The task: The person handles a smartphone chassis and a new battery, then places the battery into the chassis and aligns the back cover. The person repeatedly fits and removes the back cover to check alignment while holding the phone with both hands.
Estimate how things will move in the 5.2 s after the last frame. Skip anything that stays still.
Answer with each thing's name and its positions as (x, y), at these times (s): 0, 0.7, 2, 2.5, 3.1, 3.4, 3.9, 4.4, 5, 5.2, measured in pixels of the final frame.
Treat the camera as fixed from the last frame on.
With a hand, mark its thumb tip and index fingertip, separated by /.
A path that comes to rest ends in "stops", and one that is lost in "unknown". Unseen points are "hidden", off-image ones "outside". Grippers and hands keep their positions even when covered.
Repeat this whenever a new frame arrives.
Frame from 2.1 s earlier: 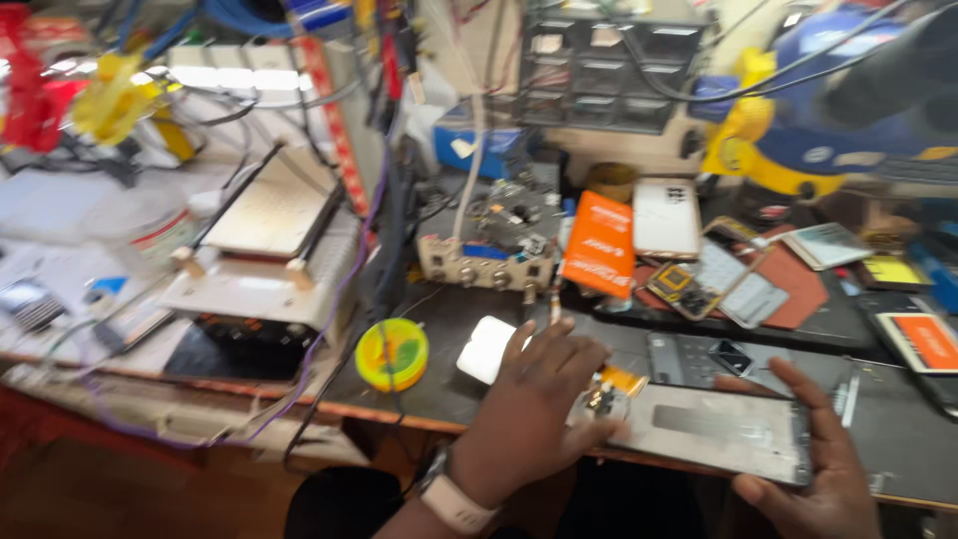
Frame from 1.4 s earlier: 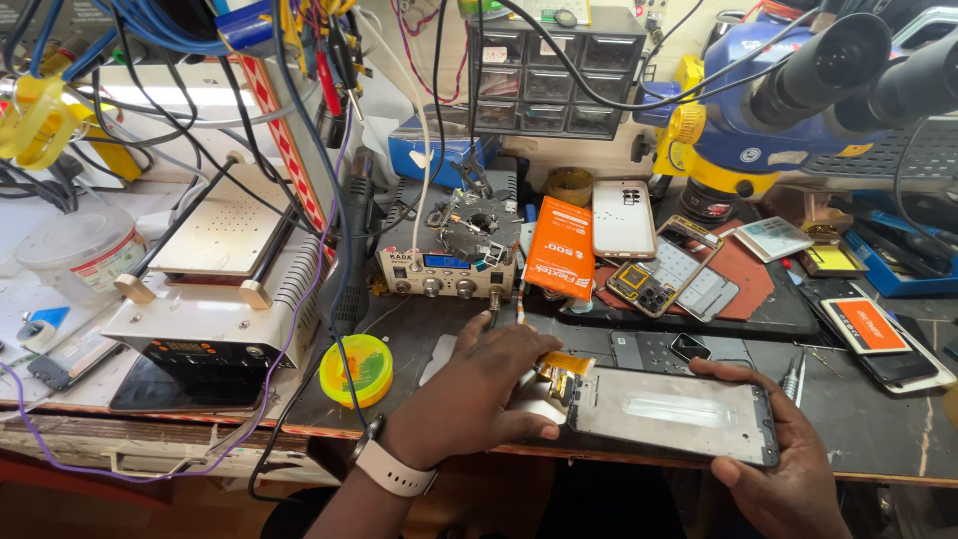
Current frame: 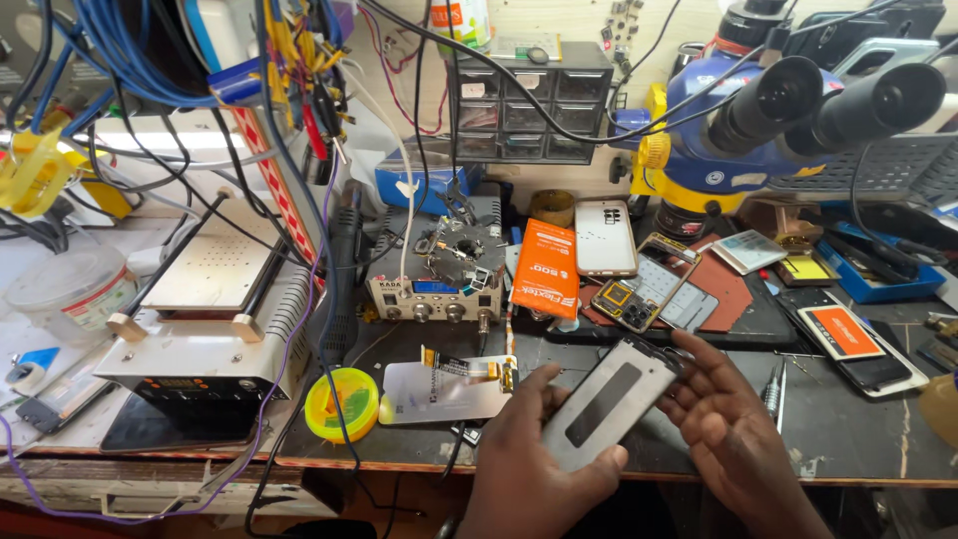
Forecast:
smartphone chassis with battery: (606, 407) (575, 425) (571, 418) stops
orange Flextek packaging sleeve: (546, 269) (546, 269) (550, 251) (561, 217) (607, 432) (532, 432) (449, 353) (446, 398) (516, 345) (425, 330)
gold-backed replacement screen with flex cable: hidden hidden hidden hidden hidden hidden hidden hidden (288, 459) (181, 512)
left hand: (609, 462)/(549, 376) (525, 419)/(590, 405) (576, 294)/(521, 248) (568, 245)/(552, 248) (509, 410)/(546, 399) (439, 440)/(461, 437) (299, 429)/(345, 398) (303, 452)/(324, 448) (180, 494)/(217, 468) outside
right hand: (721, 417)/(677, 335) (691, 438)/(671, 363) (693, 442)/(670, 359) (686, 444)/(665, 363) outside/(636, 336) outside/(538, 301) (403, 411)/(421, 245) (422, 493)/(421, 342) (514, 356)/(523, 255) (431, 478)/(384, 378)

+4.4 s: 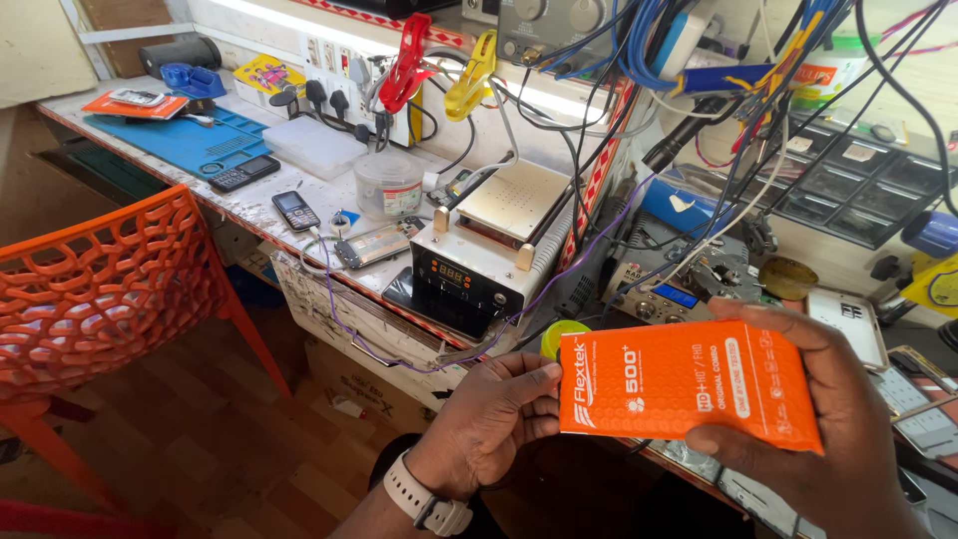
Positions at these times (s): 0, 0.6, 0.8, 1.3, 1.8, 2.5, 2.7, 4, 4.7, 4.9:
smartphone chassis with battery: (756, 494) (756, 494) (756, 494) (756, 494) (756, 494) (756, 494) (784, 431) (781, 478) (759, 452) (754, 451)
orange Flextek packaging sleeve: (686, 383) (788, 368) (741, 315) (526, 220) (508, 186) stops
gold-backed replacement screen with flex cable: hidden (552, 364) (441, 364) (251, 429) (390, 455) outside outside outside outside outside
left hand: (551, 366)/(561, 372) (479, 347)/(493, 344) (369, 365)/(387, 361) (187, 448)/(206, 440) (306, 452)/(320, 438) (785, 472)/(753, 436) (807, 479)/(768, 414) (751, 409)/(821, 435) (751, 414)/(759, 395) (752, 420)/(751, 392)
right hand: (700, 435)/(748, 320) (838, 367)/(875, 291) (735, 423)/(780, 324) (553, 259)/(554, 237) (507, 388)/(528, 296) outside/(914, 527) outside outside outside/(906, 536) outside/(904, 531)

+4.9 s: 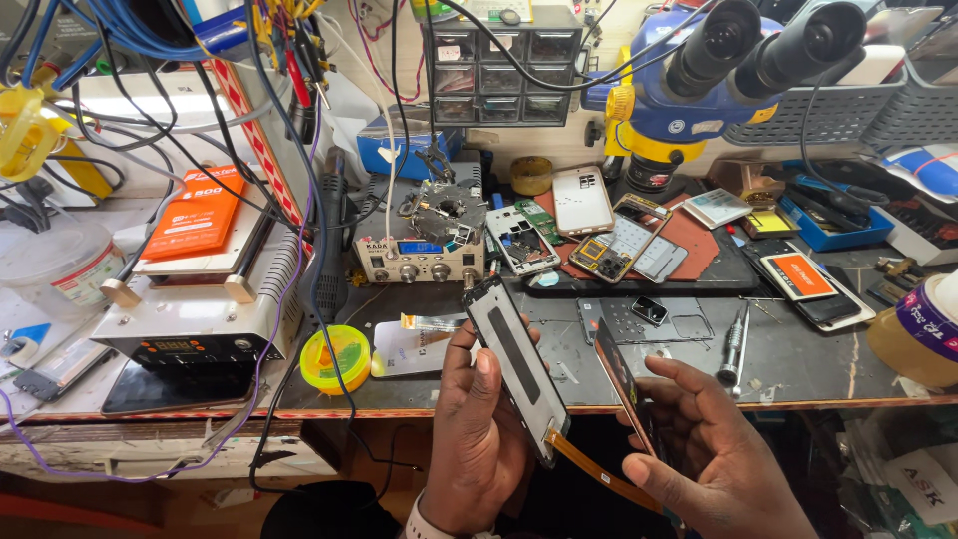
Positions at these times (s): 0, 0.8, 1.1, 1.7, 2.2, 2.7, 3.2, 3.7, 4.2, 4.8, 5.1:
smartphone chassis with battery: (515, 368) (524, 382) (520, 390) (511, 397) (483, 375) (513, 384) (525, 394) (512, 389) (519, 393) (559, 400) (530, 413)
gold-backed replacement screen with flex cable: (630, 404) (629, 384) (677, 352) (725, 281) (681, 337) (666, 351) (616, 359) (549, 376) (540, 386) (549, 397) (552, 403)
left hand: (481, 354)/(492, 317) (510, 383)/(513, 319) (508, 396)/(501, 322) (492, 408)/(489, 329) (467, 394)/(453, 306) (507, 412)/(483, 310) (526, 440)/(507, 323) (533, 435)/(519, 325) (538, 426)/(519, 327) (517, 351)/(525, 356) (448, 354)/(540, 348)
right hand: (635, 463)/(650, 361) (636, 440)/(649, 332) (671, 401)/(705, 286) (700, 329)/(733, 253) (661, 396)/(695, 283) (642, 431)/(692, 287) (608, 443)/(651, 283) (565, 460)/(558, 354) (550, 468)/(545, 372) (586, 392)/(551, 389) (593, 387)/(539, 390)

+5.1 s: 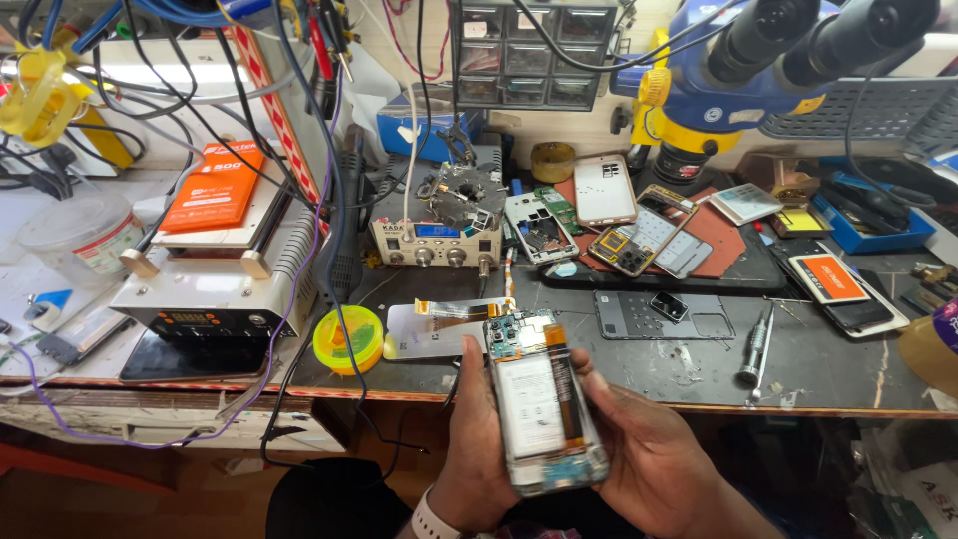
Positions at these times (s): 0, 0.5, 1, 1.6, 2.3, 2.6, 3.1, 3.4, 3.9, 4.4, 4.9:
smartphone chassis with battery: (542, 404) (532, 413) (541, 416) (546, 421) (554, 416) (566, 419) (569, 421) (570, 415) (569, 424) (572, 437) (571, 437)
gold-backed replacement screen with flex cable: (566, 395) (567, 396) (570, 408) (582, 410) (589, 408) (598, 408) (604, 433) (616, 416) (612, 423) (593, 429) (591, 431)
left hand: (462, 341)/(556, 339) (464, 347)/(555, 352) (475, 352)/(566, 360) (484, 352)/(569, 356) (498, 348)/(579, 351) (512, 346)/(590, 355) (513, 348)/(576, 345) (511, 344)/(577, 348) (507, 351)/(593, 361) (517, 382)/(572, 364) (518, 388)/(564, 346)
right hand: (608, 382)/(553, 382) (562, 527)/(559, 444) (563, 516)/(562, 467) (570, 528)/(568, 482) (577, 523)/(580, 477) (587, 528)/(586, 476) outside/(597, 495) outside/(596, 481) (626, 471)/(650, 401) (603, 442)/(610, 395) (595, 444)/(594, 395)

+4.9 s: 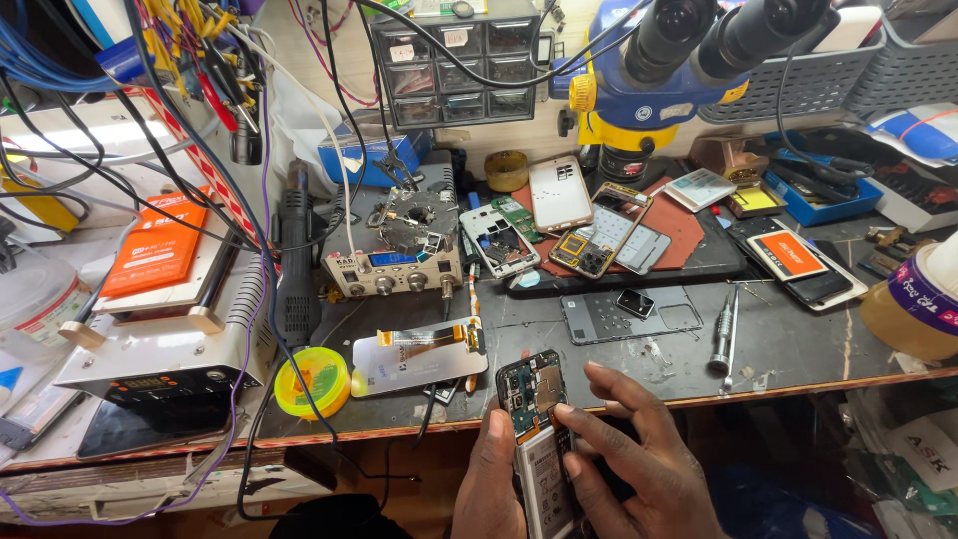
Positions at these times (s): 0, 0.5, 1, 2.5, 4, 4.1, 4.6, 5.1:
gold-backed replacement screen with flex cable: (564, 448) hidden hidden hidden hidden hidden hidden (583, 470)
left hand: (485, 414)/(530, 362) (490, 410)/(536, 363) (505, 412)/(537, 377) (487, 420)/(532, 371) (488, 427)/(526, 379) (494, 430)/(529, 378) (485, 422)/(521, 371) (496, 423)/(541, 376)
right hand: (571, 460)/(562, 411) (567, 466)/(563, 410) (571, 470)/(571, 409) (569, 465)/(578, 412) (565, 450)/(559, 407) (567, 452)/(559, 410) (556, 464)/(552, 412) (585, 429)/(563, 402)

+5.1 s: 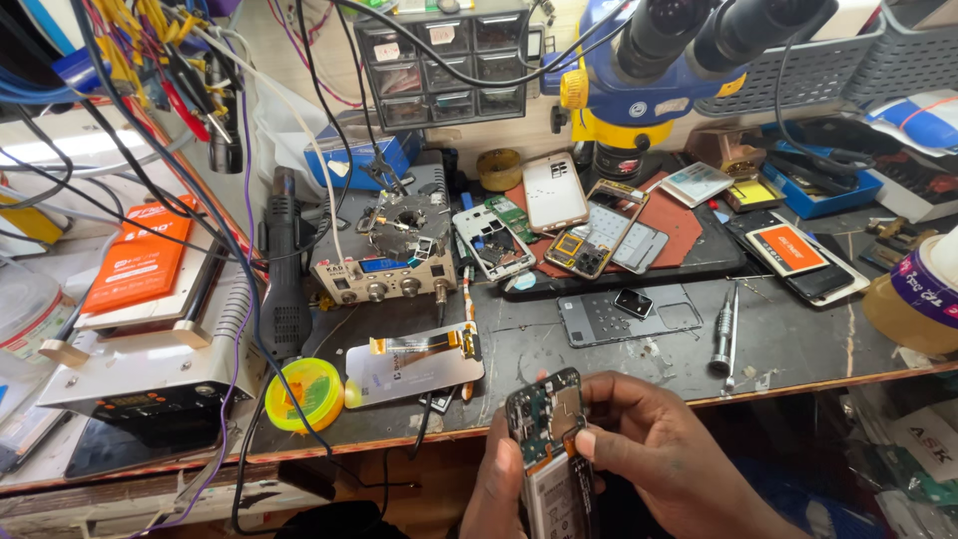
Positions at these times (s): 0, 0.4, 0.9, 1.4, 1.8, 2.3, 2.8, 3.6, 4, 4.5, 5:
smartphone chassis with battery: (555, 470) (566, 474) (575, 472) (580, 473) (584, 469) (590, 467) (592, 465) (590, 459) (589, 458) (582, 462) (547, 414)
gold-backed replacement screen with flex cable: (584, 479) (590, 483) hidden hidden hidden (613, 482) (613, 482) hidden hidden (602, 469) (541, 415)
left hand: (493, 434)/(538, 381) (515, 449)/(557, 398) (532, 463)/(573, 396) (538, 460)/(576, 394) (540, 443)/(581, 384) (548, 432)/(586, 383) (549, 434)/(593, 384) (548, 423)/(588, 380) (550, 416)/(586, 382) (539, 417)/(577, 386) (519, 343)/(533, 343)
right hand: (584, 437)/(562, 408) (589, 441)/(564, 410) (592, 450)/(580, 407) (595, 452)/(586, 409) (609, 439)/(599, 405) (612, 442)/(603, 402) (617, 442)/(607, 402) (605, 429)/(606, 388) (601, 425)/(602, 382) (612, 424)/(607, 375) (566, 510)/(577, 412)

